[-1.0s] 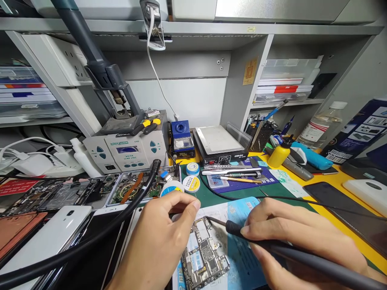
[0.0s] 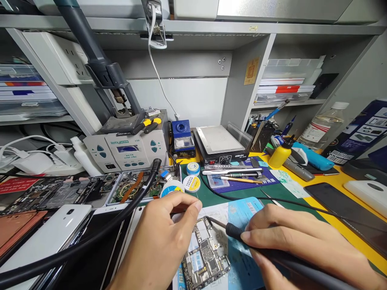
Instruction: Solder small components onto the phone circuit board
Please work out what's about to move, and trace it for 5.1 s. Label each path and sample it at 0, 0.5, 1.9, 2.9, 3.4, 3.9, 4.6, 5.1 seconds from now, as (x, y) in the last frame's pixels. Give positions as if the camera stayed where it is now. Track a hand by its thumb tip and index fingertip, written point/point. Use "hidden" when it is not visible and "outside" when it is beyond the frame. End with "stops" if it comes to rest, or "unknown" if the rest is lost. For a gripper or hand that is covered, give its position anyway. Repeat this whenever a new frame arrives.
grey soldering iron: (287, 260) (286, 260) (288, 199) (290, 199) (290, 199) (290, 199) (290, 199) (293, 198)
right hand: (259, 248)/(246, 248) (238, 249)/(236, 233) (242, 204)/(248, 212) (242, 204)/(247, 211) (241, 205)/(247, 213) (241, 205)/(248, 212) (241, 204)/(247, 211) (249, 198)/(256, 210)

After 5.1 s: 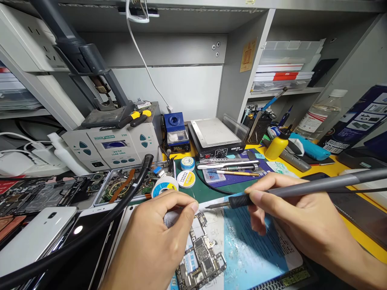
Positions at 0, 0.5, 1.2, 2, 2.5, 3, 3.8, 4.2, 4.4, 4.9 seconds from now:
grey soldering iron: (293, 191) (294, 190) (295, 189) (279, 163) (191, 106) (174, 111) (175, 120) stops
black-handled scissors: hidden hidden hidden hidden hidden hidden (322, 237) (309, 223) (326, 223) (282, 249)
left hand: (200, 204)/(199, 210) (200, 204)/(198, 210) (198, 206)/(197, 207) (165, 182)/(167, 187) (109, 153)/(111, 151) (134, 163)/(137, 158) (195, 206)/(192, 192) (197, 203)/(191, 223) (195, 206)/(192, 221) (195, 201)/(193, 213)
right hand: (245, 193)/(253, 204) (247, 188)/(253, 204) (249, 192)/(253, 205) (257, 162)/(260, 174) (170, 93)/(174, 97) (136, 81)/(148, 88) (351, 268)/(336, 254) (327, 239)/(333, 244) (342, 233)/(343, 237) outside/(319, 254)

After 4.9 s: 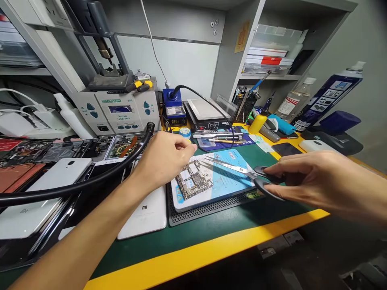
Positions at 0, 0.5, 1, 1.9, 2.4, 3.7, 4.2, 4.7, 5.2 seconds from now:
black-handled scissors: (251, 174) (239, 172) (239, 172) (257, 166) (282, 170) hidden hidden hidden (305, 169)
white wire spool with blue and yellow label: hidden hidden hidden hidden (168, 149) (180, 139) (182, 149) (194, 159) (208, 170)
left hand: (195, 146)/(192, 157) (195, 147)/(192, 158) (195, 147)/(191, 158) (194, 144)/(191, 157) (174, 141)/(172, 136) (187, 131)/(180, 124) (177, 140)/(196, 129) (186, 148)/(212, 144) (205, 153)/(226, 152)
right hand: (267, 188)/(272, 174) (254, 179)/(252, 177) (253, 179)/(251, 175) (270, 175)/(273, 177) (285, 171)/(295, 181) (193, 150)/(205, 157) (215, 130)/(228, 147) (239, 89)/(225, 117) (211, 94)/(206, 120)

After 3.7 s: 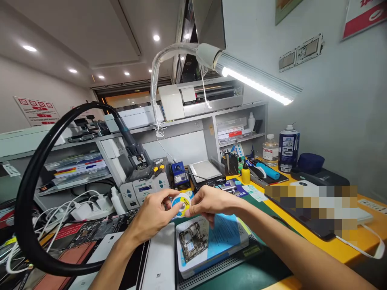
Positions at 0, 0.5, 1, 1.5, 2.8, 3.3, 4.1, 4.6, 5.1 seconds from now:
white wire spool with blue and yellow label: (182, 205) (181, 209) (187, 217) (191, 224) (178, 223) (181, 217) (181, 215) (183, 213) (169, 207)
left hand: (181, 202)/(178, 197) (176, 209)/(187, 199) (179, 215)/(192, 210) (184, 219)/(187, 219) (178, 219)/(185, 211) (184, 212)/(184, 207) (185, 209)/(187, 220) (183, 208)/(184, 218) (175, 200)/(174, 202)
right hand: (185, 215)/(195, 219) (194, 200)/(205, 210) (192, 186)/(194, 194) (183, 189)/(185, 199) (183, 221)/(184, 224) (184, 215)/(189, 218) (182, 211)/(188, 214) (187, 206)/(188, 212) (190, 195)/(189, 196)

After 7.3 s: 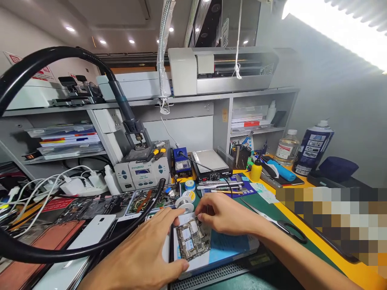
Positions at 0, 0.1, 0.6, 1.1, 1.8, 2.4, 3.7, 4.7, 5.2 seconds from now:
curved metal tweezers: (213, 187) (213, 187) (213, 187) (213, 187) (218, 189) (186, 185) (152, 195) (149, 206) (146, 206)
slim metal precision knife: hidden hidden hidden hidden hidden hidden (238, 155) (223, 196) (220, 195)
left hand: (181, 263)/(184, 210) (180, 264)/(184, 211) (177, 238)/(181, 209) (177, 217)/(179, 208) (177, 217)/(181, 212) (188, 197)/(197, 184) (162, 202)/(168, 199) (157, 211)/(159, 210) (158, 215)/(158, 211)
right hand: (202, 217)/(195, 220) (203, 217)/(196, 221) (234, 167)/(234, 164) (221, 181)/(220, 177) (227, 170)/(226, 167) (200, 193)/(206, 191) (231, 157)/(229, 153) (211, 211)/(213, 213) (204, 208)/(204, 208)

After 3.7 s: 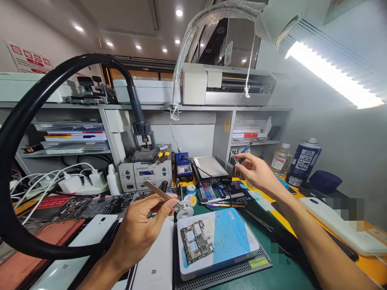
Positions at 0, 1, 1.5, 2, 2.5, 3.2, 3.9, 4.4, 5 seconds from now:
curved metal tweezers: (163, 195) (158, 206) stops
slim metal precision knife: (241, 164) (228, 200) (224, 199) (222, 200) (222, 201) (222, 201) (222, 201) (223, 199) (229, 212)
left hand: (174, 202)/(178, 200) (166, 211)/(168, 211) (169, 215)/(167, 211) (167, 213)/(166, 209) (168, 213)/(167, 209) (169, 213)/(168, 212) stops
right hand: (234, 164)/(232, 160) (217, 214)/(218, 216) (210, 211)/(208, 211) (207, 212)/(207, 211) (207, 211)/(207, 213) (206, 211)/(206, 213) (207, 211)/(206, 213) (209, 210)/(208, 210) (220, 234)/(219, 232)

